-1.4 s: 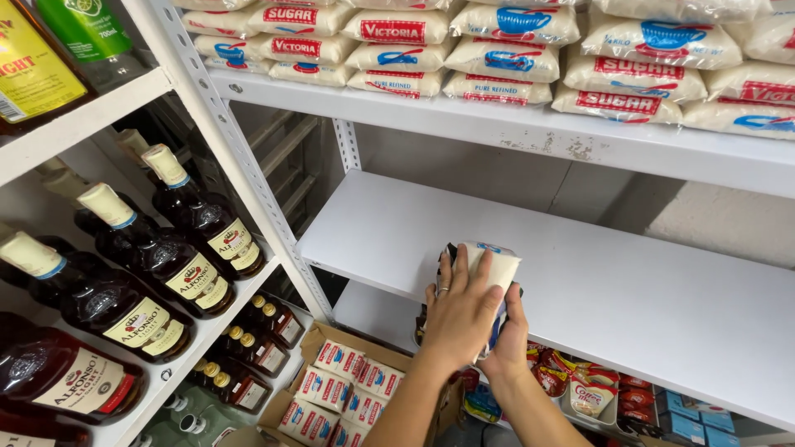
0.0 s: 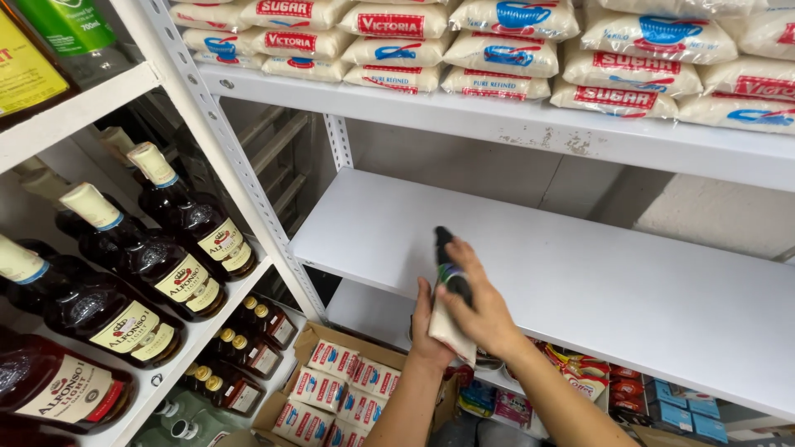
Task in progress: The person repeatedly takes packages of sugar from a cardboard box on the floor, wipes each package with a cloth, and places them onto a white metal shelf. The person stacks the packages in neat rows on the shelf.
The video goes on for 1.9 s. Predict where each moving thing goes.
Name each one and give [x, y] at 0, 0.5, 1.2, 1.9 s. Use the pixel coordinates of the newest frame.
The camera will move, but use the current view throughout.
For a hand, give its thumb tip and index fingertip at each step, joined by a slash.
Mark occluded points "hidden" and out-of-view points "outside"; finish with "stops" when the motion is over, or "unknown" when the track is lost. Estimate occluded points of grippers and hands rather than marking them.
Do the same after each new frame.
white sugar packet: [450, 317] [428, 287] [420, 299] [475, 286]
black patterned cloth: [451, 271] [436, 340] [501, 248] [523, 257]
left hand: [418, 279]/[458, 263] [379, 275]/[434, 263] [377, 279]/[427, 261] [449, 268]/[458, 235]
right hand: [442, 290]/[454, 243] [469, 372]/[432, 340] [507, 271]/[497, 237] [501, 257]/[470, 237]

